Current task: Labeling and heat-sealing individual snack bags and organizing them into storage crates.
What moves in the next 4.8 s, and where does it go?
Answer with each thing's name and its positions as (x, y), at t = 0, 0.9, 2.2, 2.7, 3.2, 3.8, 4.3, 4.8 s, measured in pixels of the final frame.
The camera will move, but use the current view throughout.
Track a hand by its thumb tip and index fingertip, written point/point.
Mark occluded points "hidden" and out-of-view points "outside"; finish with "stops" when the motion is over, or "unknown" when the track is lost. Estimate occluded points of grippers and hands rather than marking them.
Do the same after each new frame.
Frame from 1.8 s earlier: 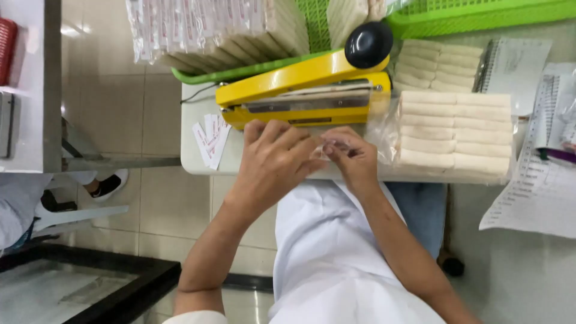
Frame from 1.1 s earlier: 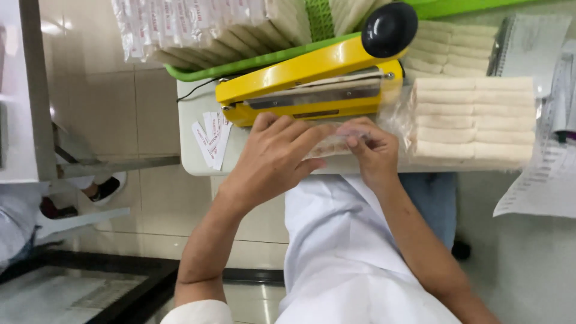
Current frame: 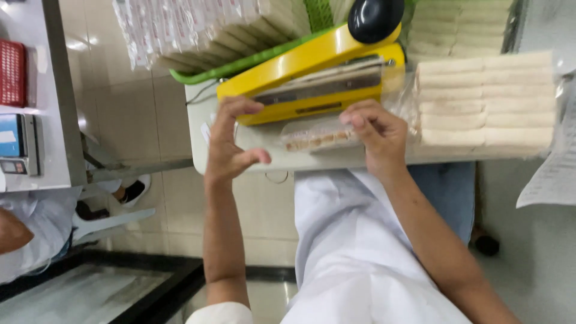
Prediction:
clear bag of spring rolls: (320, 140) (334, 133) (334, 137) (329, 128) outside outside outside outside
clear bag of spring rolls: (459, 29) (459, 29) (459, 29) (459, 29) (459, 29) (459, 29) (458, 27) (515, 2)
yellow heat sealer with black knob: (311, 79) (311, 79) (305, 82) (298, 82) (302, 78) stops
left hand: (269, 165)/(258, 106) (298, 112)/(309, 107) (303, 112)/(312, 110) (305, 105)/(311, 109) outside outside (185, 151)/(200, 132) (312, 153)/(307, 127)
right hand: (355, 116)/(347, 122) outside (376, 25)/(379, 48) (359, 29)/(374, 38) (314, 288)/(298, 240) (287, 221)/(297, 167) (383, 34)/(394, 37) outside

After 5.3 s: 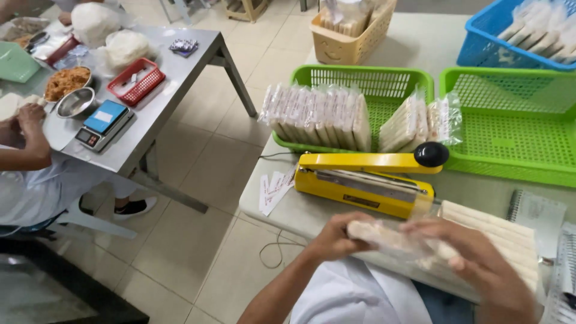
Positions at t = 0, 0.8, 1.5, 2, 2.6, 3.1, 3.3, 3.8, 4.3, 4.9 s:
clear bag of spring rolls: (387, 238) (366, 232) (364, 225) (360, 223) (390, 257) (365, 223) (358, 216) stops
left hand: (375, 249)/(376, 225) (351, 229)/(352, 222) (345, 207)/(347, 211) (348, 211)/(348, 206) (376, 270)/(380, 245) (353, 220)/(353, 206) (347, 214)/(344, 200) (341, 212)/(339, 199) (344, 212)/(342, 200) (345, 213)/(343, 200)
right hand: (449, 258)/(409, 237) (380, 231)/(375, 226) (388, 215)/(382, 216) (369, 223)/(375, 213) (422, 226)/(419, 229) (394, 184)/(400, 180) (402, 167)/(401, 160) (400, 153)/(401, 147) (394, 144)/(406, 161) (412, 175)/(415, 187)

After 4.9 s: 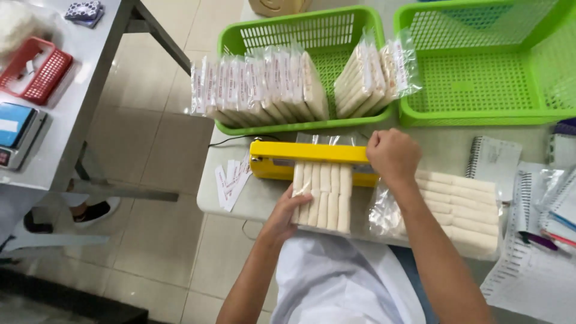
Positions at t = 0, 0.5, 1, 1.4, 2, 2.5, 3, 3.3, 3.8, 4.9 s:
clear bag of spring rolls: (322, 193) (322, 197) (318, 196) (316, 210) (314, 210) (312, 210) (309, 215) (309, 215) stops
white paper label with red print: hidden hidden hidden hidden (243, 160) (221, 153) (283, 204) (283, 206) (287, 204) (309, 214)
left hand: (312, 197)/(308, 178) (311, 191)/(308, 177) (306, 211)/(304, 179) (304, 227)/(300, 203) (250, 163)/(239, 159) (217, 156)/(206, 151) (275, 204)/(267, 201) (272, 206)/(267, 204) (277, 203)/(272, 203) (305, 205)/(308, 205)
right hand: (375, 139)/(381, 152) (383, 137)/(381, 151) (362, 178)/(405, 161) (329, 216)/(333, 208) (326, 217)/(328, 211) (331, 212)/(330, 210) (326, 216)/(328, 210) (325, 217)/(327, 210) (323, 220)/(327, 211) (322, 223)/(325, 211)

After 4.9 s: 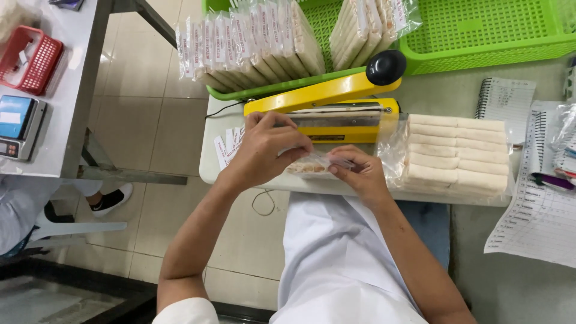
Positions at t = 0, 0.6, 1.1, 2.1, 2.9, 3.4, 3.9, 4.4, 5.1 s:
clear bag of spring rolls: (311, 166) (316, 167) (314, 167) (331, 158) (334, 157) (334, 158) (331, 159) (326, 157) outside
white paper label with red print: (311, 157) (313, 163) (313, 163) (329, 116) (332, 116) (332, 117) (331, 119) (329, 116) outside
left hand: (306, 148)/(309, 148) (306, 170)/(307, 158) (312, 173)/(318, 156) (319, 137)/(324, 137) (325, 131)/(326, 130) (323, 132)/(324, 132) (323, 133)/(323, 132) (326, 137)/(320, 127) (342, 9)/outside
right hand: (327, 170)/(329, 159) (328, 168)/(329, 158) (339, 159)/(332, 156) (352, 44)/(361, 45) (376, 87)/(391, 97) (377, 86)/(385, 95) (381, 84)/(383, 98) (352, 69)/(372, 73) (400, 169)/(407, 165)

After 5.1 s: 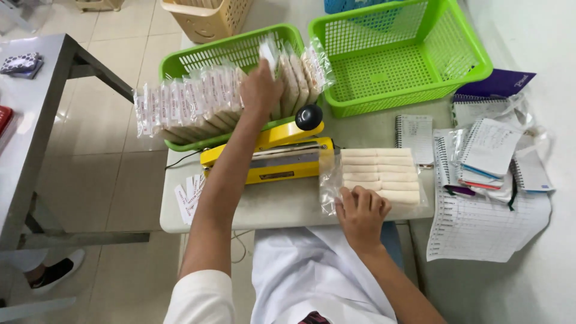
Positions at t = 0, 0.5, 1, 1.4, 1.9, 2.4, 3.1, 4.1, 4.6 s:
clear bag of spring rolls: (272, 67) (272, 92) stops
clear bag of spring rolls: (378, 176) (347, 185) (315, 209) (281, 185) (283, 187) (282, 188) (276, 195) (269, 200) (270, 198)
white paper label with red print: hidden hidden hidden hidden hidden hidden hidden (193, 193) (185, 178)
left hand: (276, 75)/(267, 64) (295, 200)/(263, 152) (302, 217)/(295, 185) (268, 190)/(266, 174) (272, 188)/(264, 170) (272, 186)/(265, 174) (268, 210)/(259, 178) (197, 198)/(190, 197) (174, 185)/(176, 182)
right hand: (339, 196)/(343, 192) (385, 188)/(375, 182) (336, 159)/(339, 163) (301, 84)/(302, 91) (309, 127)/(318, 139) (314, 129)/(316, 138) (296, 168)/(308, 164) (282, 193)/(282, 194) (287, 191)/(284, 188)

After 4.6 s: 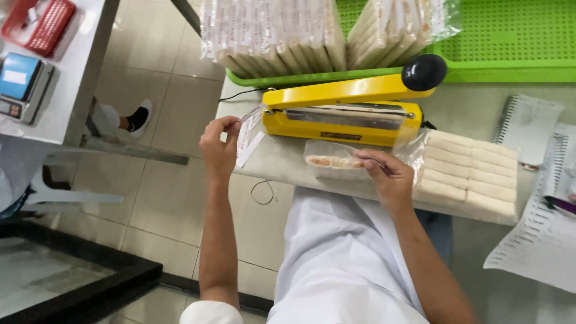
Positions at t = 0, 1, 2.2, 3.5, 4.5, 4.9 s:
white paper label with red print: (248, 117) (350, 157) (343, 160) (351, 114) stops
left hand: (235, 123)/(238, 120) (338, 158)/(337, 151) (329, 166)/(330, 157) (339, 144)/(340, 144) (345, 140)/(339, 132) (338, 149)/(333, 134)
right hand: (363, 160)/(359, 155) (360, 163)/(360, 155) (366, 156)/(360, 153) (388, 47)/(402, 50) (408, 83)/(409, 97) (394, 62)/(404, 74)

